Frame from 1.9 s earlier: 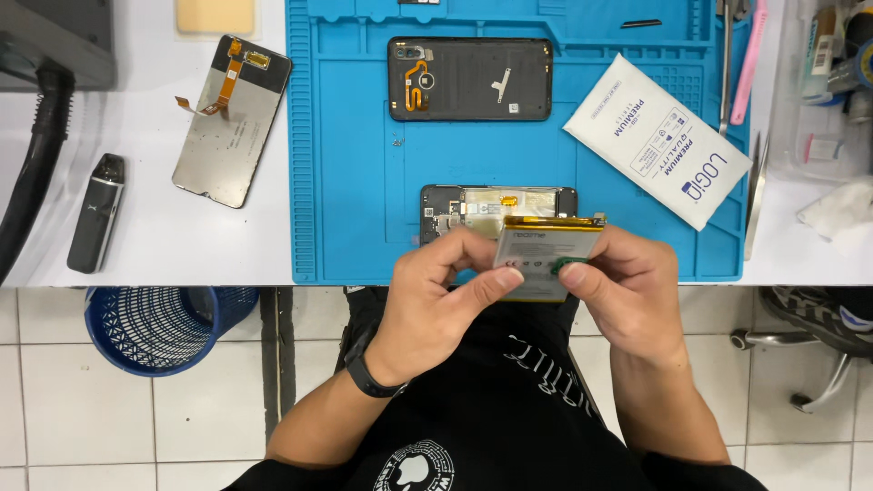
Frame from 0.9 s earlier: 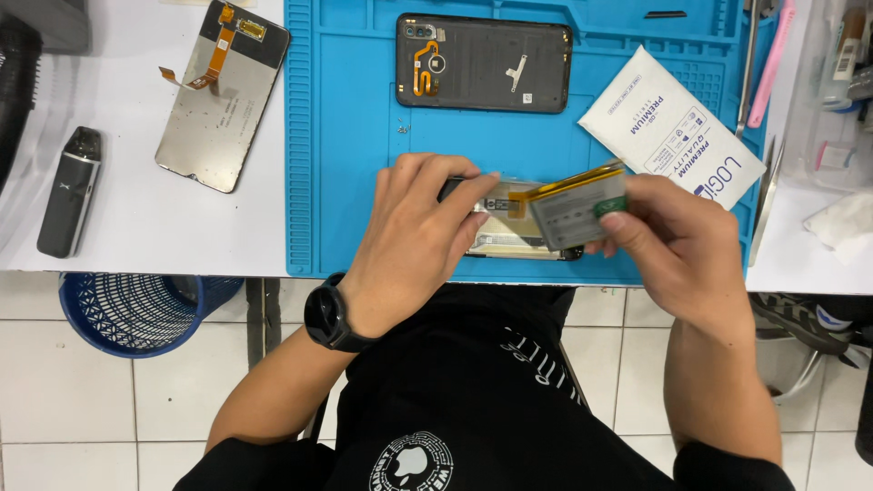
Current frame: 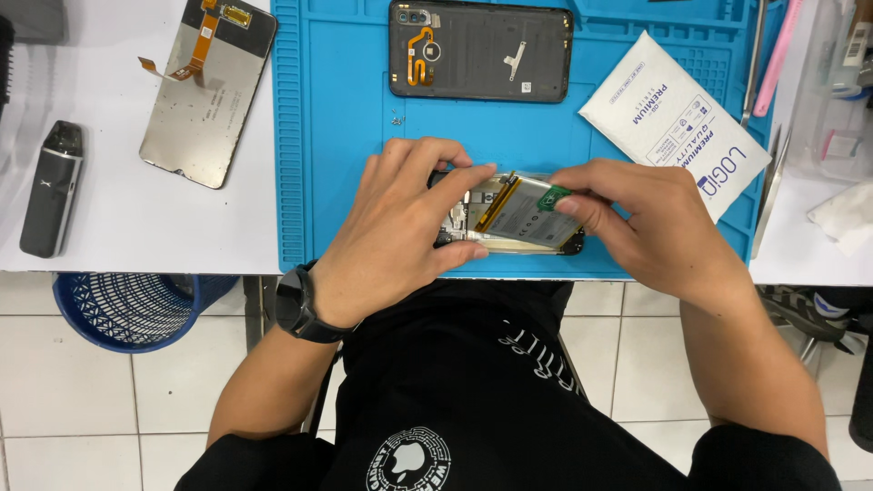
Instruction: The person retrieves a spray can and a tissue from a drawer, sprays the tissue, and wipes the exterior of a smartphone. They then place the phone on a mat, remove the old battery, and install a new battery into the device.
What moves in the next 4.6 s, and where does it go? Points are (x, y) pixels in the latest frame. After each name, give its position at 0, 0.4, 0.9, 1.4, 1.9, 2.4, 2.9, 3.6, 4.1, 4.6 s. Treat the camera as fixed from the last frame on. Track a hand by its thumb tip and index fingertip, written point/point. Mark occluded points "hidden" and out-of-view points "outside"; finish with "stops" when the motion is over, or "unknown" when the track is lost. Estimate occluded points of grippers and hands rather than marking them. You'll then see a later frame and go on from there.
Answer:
left hand: (482, 260)/(490, 171) (464, 259)/(489, 172) (460, 254)/(488, 170) (457, 256)/(487, 170) (459, 256)/(486, 170) (457, 257)/(487, 172) (457, 256)/(489, 173) (487, 236)/(490, 170) (506, 184)/(503, 164) (503, 174)/(498, 183)
right hand: (565, 201)/(549, 186) (551, 206)/(536, 186) (543, 203)/(526, 187) (543, 200)/(518, 180) (528, 225)/(527, 186) (524, 234)/(523, 173) (523, 231)/(521, 171) (521, 233)/(545, 139) (529, 198)/(539, 166) (529, 199)/(526, 168)

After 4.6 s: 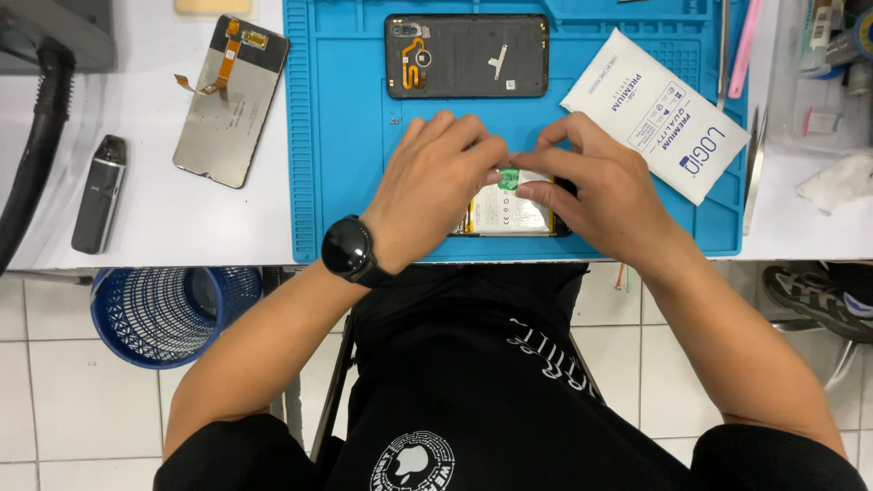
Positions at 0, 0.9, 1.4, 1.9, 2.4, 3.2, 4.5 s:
left hand: (493, 166)/(488, 173) (484, 184)/(487, 173) (496, 165)/(487, 167) (499, 194)/(495, 159) (482, 177)/(492, 173) (468, 204)/(499, 198) (512, 221)/(513, 165)
right hand: (520, 189)/(514, 159) (517, 185)/(528, 176) (520, 184)/(525, 169) (526, 160)/(528, 167) (525, 170)/(520, 179) (534, 192)/(533, 153) (533, 206)/(520, 181)

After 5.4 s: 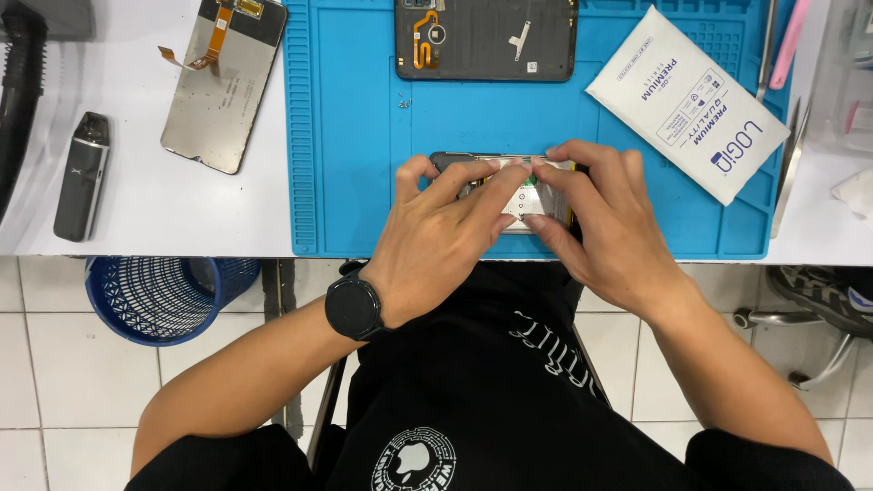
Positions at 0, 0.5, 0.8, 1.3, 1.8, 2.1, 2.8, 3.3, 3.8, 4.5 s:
left hand: (507, 204)/(523, 167) (496, 207)/(513, 169) (493, 210)/(514, 171) (520, 213)/(527, 156) (506, 206)/(503, 173) (469, 210)/(461, 179) (443, 191)/(442, 176) (433, 182)/(434, 177) (425, 176)/(425, 169) (383, 110)/(388, 88)
right hand: (528, 213)/(536, 167) (552, 215)/(559, 163) (558, 218)/(566, 170) (538, 220)/(540, 165) (545, 220)/(547, 171) (544, 223)/(548, 172) (808, 124)/(814, 118) (818, 92)/(820, 88) outside outside

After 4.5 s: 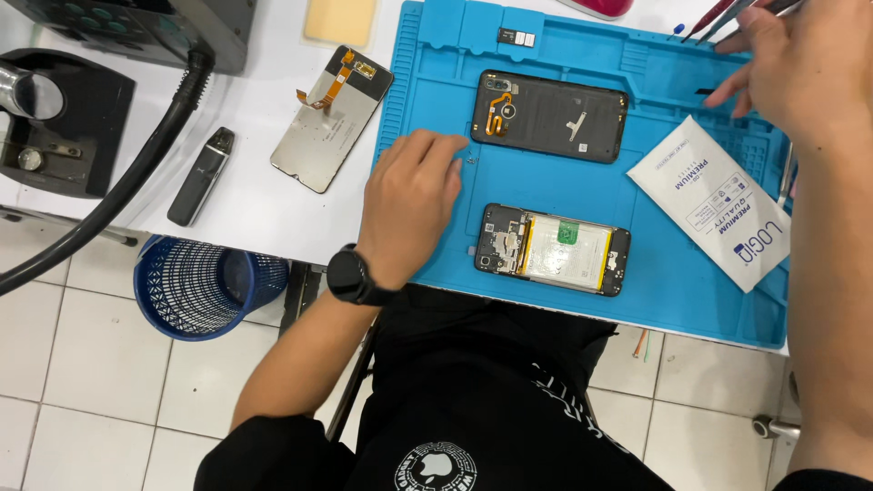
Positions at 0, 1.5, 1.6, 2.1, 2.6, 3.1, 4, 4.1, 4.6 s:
metal screwdriver with black cap: hidden (640, 173) (578, 191) (549, 192) (551, 188) (542, 195) (663, 200) (666, 211) (611, 211)
left hand: (454, 164)/(462, 148) (488, 195)/(478, 200) (497, 237)/(497, 237) (494, 248)/(497, 246) (493, 246)/(498, 244) (494, 244)/(497, 243) (475, 210)/(496, 236) (485, 211)/(506, 244) (484, 213)/(502, 250)
right hand: (744, 17)/(733, 19) (614, 196)/(609, 164) (546, 206)/(559, 207) (529, 219)/(532, 214) (530, 214)/(538, 215) (529, 217)/(537, 214) (635, 203)/(700, 168) (644, 212)/(746, 161) (593, 213)/(664, 177)

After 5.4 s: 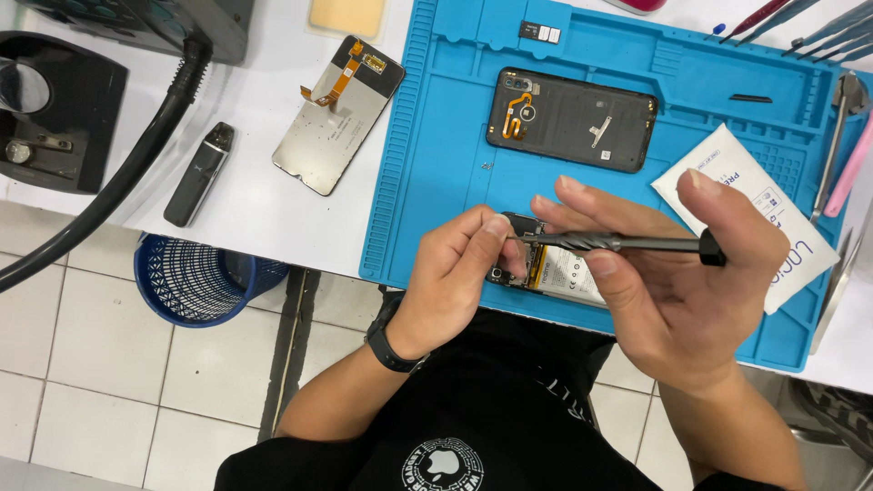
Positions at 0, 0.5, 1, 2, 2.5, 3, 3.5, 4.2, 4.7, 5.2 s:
metal screwdriver with black cap: (621, 243) (584, 212) (557, 208) (533, 210) (536, 212) (539, 215) (547, 200) (631, 255) (600, 253) (580, 226)
left hand: (500, 222)/(512, 260) (497, 237)/(504, 204) (502, 240)/(512, 209) (474, 160)/(483, 180) (475, 155)/(484, 181) (487, 165)/(481, 173) (474, 185)/(472, 190) (482, 223)/(489, 258) (487, 227)/(495, 257) (476, 229)/(501, 214)
right hand: (604, 256)/(676, 203) (559, 218)/(599, 170) (537, 214)/(558, 170) (540, 215)/(519, 162) (536, 208)/(524, 167) (537, 213)/(529, 161) (526, 209)/(527, 156) (597, 258)/(681, 227) (572, 262)/(642, 220) (551, 235)/(587, 179)

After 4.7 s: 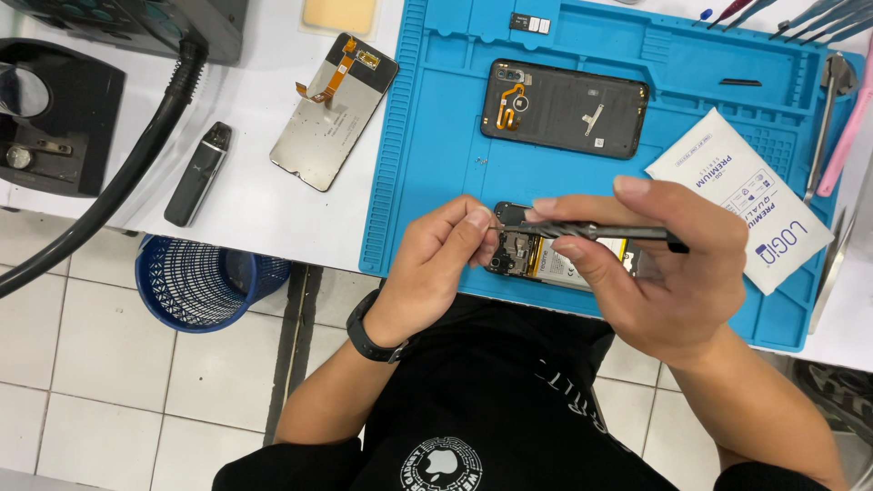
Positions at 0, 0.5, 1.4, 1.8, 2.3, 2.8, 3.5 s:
metal screwdriver with black cap: (593, 230) (574, 208) hidden hidden (523, 212) (520, 207) (504, 204)
left hand: (482, 213)/(492, 244) (472, 216)/(496, 201) (460, 214)/(484, 189) (455, 162)/(460, 169) (454, 151)/(458, 173) (477, 177)/(464, 185) (454, 204)/(458, 208)
right hand: (567, 243)/(632, 195) (546, 218)/(578, 159) (529, 216)/(499, 181) (528, 207)/(515, 167) (519, 207)/(515, 165) (519, 218)/(498, 165) (507, 224)/(490, 175)

